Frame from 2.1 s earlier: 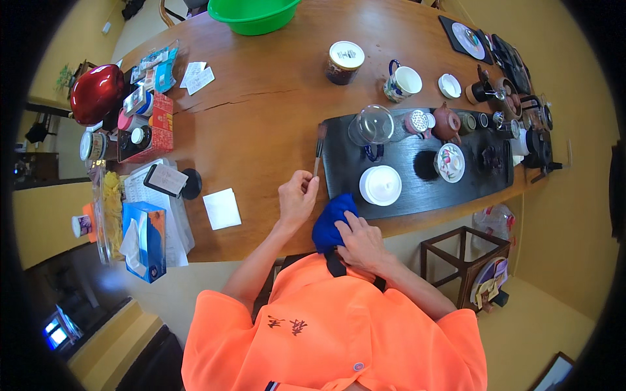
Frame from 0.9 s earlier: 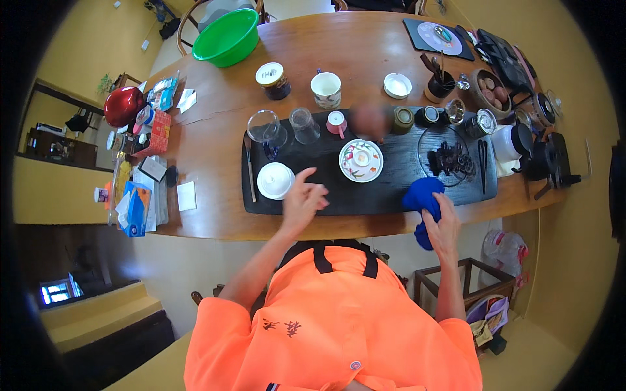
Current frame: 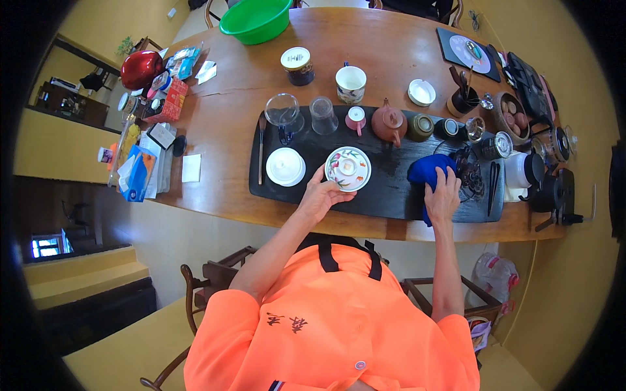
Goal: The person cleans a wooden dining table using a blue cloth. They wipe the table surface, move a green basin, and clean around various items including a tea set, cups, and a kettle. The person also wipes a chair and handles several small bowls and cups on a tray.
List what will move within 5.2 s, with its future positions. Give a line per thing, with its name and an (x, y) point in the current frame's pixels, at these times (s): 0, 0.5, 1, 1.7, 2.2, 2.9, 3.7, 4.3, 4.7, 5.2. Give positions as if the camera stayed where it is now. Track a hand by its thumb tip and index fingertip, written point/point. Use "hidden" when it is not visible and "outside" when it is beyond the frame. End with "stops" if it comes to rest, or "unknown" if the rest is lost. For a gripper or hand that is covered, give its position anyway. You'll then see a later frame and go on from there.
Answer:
floral gaiwan bowl: (347, 171) (342, 176) (341, 175) (341, 175) (341, 175) (341, 175) (341, 175) (341, 180) (336, 200) (332, 191)
floral gaiwan lid: (348, 167) (343, 173) (340, 172) (340, 172) (340, 172) (345, 174) (389, 170) (403, 195) (405, 205) (394, 203)
left hand: (338, 189)/(337, 163) (331, 193)/(332, 168) (294, 195)/(286, 178) (293, 189)/(276, 157) (292, 188)/(277, 157) (278, 187)/(266, 166) (278, 186)/(275, 173) (337, 196)/(343, 180) (331, 217)/(337, 202) (330, 200)/(327, 191)
right hand: (429, 186)/(439, 169) (426, 192)/(437, 174) (369, 184)/(371, 171) (289, 171)/(295, 161) (287, 171)/(293, 162) (346, 179)/(355, 167) (410, 167)/(394, 161) (420, 193)/(403, 186) (419, 205)/(400, 196) (408, 202)/(389, 196)

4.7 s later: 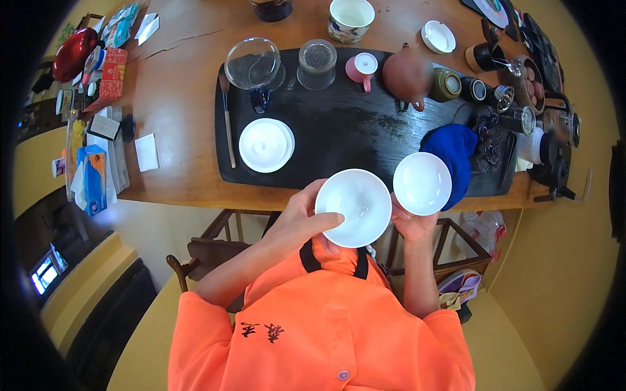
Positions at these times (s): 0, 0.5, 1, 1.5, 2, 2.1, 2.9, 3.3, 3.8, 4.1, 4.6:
floral gaiwan bowl: (353, 207) (346, 195) (358, 153) (350, 148) stops
floral gaiwan lid: (423, 184) (410, 182) (409, 172) (361, 149) (353, 146) stops
white gaiwan lid: (266, 145) (266, 145) (266, 145) (266, 145) (266, 145) (266, 145) (242, 148) (222, 154) (255, 143) (267, 144) (269, 144)
left hand: (340, 219)/(342, 187) (338, 197)/(327, 171) (341, 151)/(340, 132) (332, 147)/(323, 124) (285, 195)/(285, 179) (269, 180)/(261, 164) (228, 150)/(228, 140) (209, 158)/(218, 150) (251, 150)/(247, 137) (266, 151)/(264, 140) (270, 152)/(269, 141)
right hand: (437, 182)/(416, 171) (425, 178)/(404, 172) (432, 171)/(419, 159) (365, 160)/(381, 141) (350, 154)/(364, 137) (350, 153)/(365, 138) (373, 177)/(373, 163) (316, 204)/(308, 198) (310, 213)/(306, 205) (313, 213)/(311, 206) (319, 214)/(316, 207)

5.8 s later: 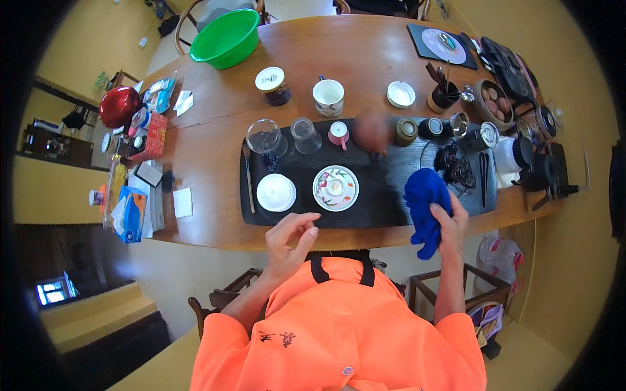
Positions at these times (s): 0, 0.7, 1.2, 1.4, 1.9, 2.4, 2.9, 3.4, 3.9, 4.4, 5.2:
blue cloth: (426, 205) (195, 209) (202, 199) (204, 193) (191, 173) (332, 204) (366, 191) (375, 222) (391, 232) (386, 236) (249, 218)
floral mug with blue handle: (329, 98) (329, 98) (347, 104) (354, 103) (349, 58) (347, 142) (377, 226) (424, 240) (435, 260) (458, 237) (416, 180)
left hand: (316, 231)/(315, 210) (179, 208)/(194, 192) (191, 191)/(202, 187) (190, 184)/(201, 180) (167, 172)/(203, 154) (300, 132)/(357, 135) (344, 190)/(377, 194) (379, 187)/(408, 207) (395, 192)/(423, 214) (387, 198)/(417, 220) (208, 201)/(271, 191)
right hand: (430, 209)/(432, 186) (336, 84)/(326, 70) (355, 90)/(349, 89) (370, 103)/(370, 101) (376, 58)/(374, 70) (387, 164)/(378, 167) (404, 237)/(389, 247) (425, 275)/(422, 261) (440, 282)/(465, 263) (449, 260)/(447, 252) (416, 204)/(416, 204)

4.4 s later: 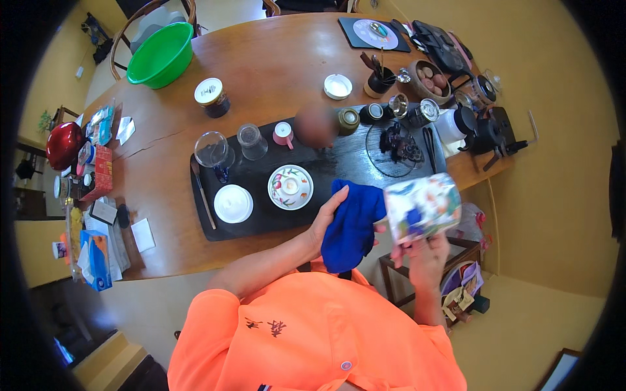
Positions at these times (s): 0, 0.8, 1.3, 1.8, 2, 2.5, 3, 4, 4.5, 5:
blue cloth: (351, 223) (216, 232) (189, 238) (191, 237) (191, 237) (191, 241) (191, 237) (176, 249) (173, 245) (179, 243)
floral mug with blue handle: (422, 208) (368, 165) (366, 161) (355, 164) (344, 169) (334, 173) (335, 176) (307, 175) (307, 175) (318, 177)
left hand: (345, 187)/(377, 202) (172, 224)/(232, 200) (149, 238)/(202, 210) (151, 235)/(201, 205) (151, 236)/(203, 207) (153, 239)/(203, 209) (153, 234)/(204, 207) (142, 249)/(180, 212) (140, 246)/(178, 210) (143, 243)/(183, 208)
right hand: (418, 231)/(414, 225) (372, 188)/(372, 188) (372, 182)/(372, 181) (355, 189)/(358, 189) (344, 194)/(349, 193) (335, 200)/(339, 197) (334, 204)/(341, 197) (284, 213)/(258, 176) (305, 188)/(308, 140) (325, 194)/(326, 155)

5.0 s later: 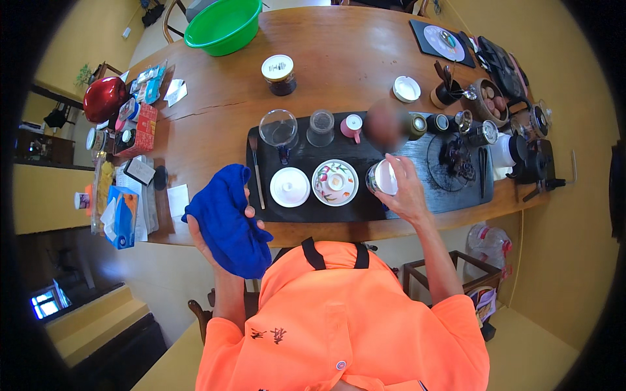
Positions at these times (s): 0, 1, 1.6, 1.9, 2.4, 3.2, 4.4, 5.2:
blue cloth: (229, 221) (197, 208) (200, 171) (204, 180) (199, 208) (279, 224) (253, 211) (254, 221)
dark mug with white lid: (279, 75) (279, 75) (245, 60) (179, 139) (198, 176) (413, 169) (427, 171) (425, 174)
left hand: (188, 215)/(239, 185) (166, 212)/(208, 183) (174, 165)/(200, 144) (174, 152)/(200, 131) (177, 178)/(205, 154) (245, 194)/(308, 193) (215, 193)/(276, 179) (217, 204)/(276, 189)
right hand: (380, 194)/(390, 156) (289, 80)/(284, 49) (245, 52)/(254, 42) (193, 153)/(168, 123) (209, 206)/(158, 166) (466, 184)/(420, 98) (409, 175)/(442, 156) (419, 184)/(430, 152)

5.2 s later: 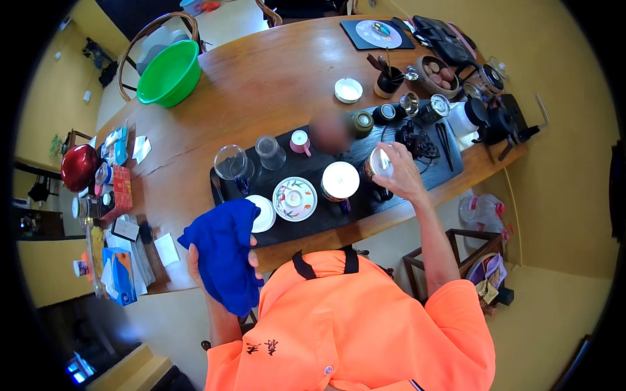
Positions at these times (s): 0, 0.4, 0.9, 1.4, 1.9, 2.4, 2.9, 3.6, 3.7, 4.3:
blue cloth: (224, 252) (231, 261) (244, 273) (231, 284) (184, 254) (187, 242) (177, 250) (424, 254) (447, 254) (466, 250)
left hand: (188, 244)/(237, 219) (195, 252)/(243, 226) (208, 266)/(253, 236) (203, 280)/(226, 256) (180, 240)/(188, 238) (188, 232)/(189, 226) (166, 274)/(195, 242) (415, 255)/(417, 204) (408, 150)/(402, 147) (394, 100)/(389, 92)
right hand: (378, 178)/(381, 144) (377, 176)/(382, 144) (395, 163)/(404, 139) (409, 172)/(407, 164) (327, 200)/(324, 190) (230, 186)/(217, 167) (206, 273)/(199, 231) (427, 272)/(420, 240) (451, 268)/(444, 239) (472, 259)/(467, 240)

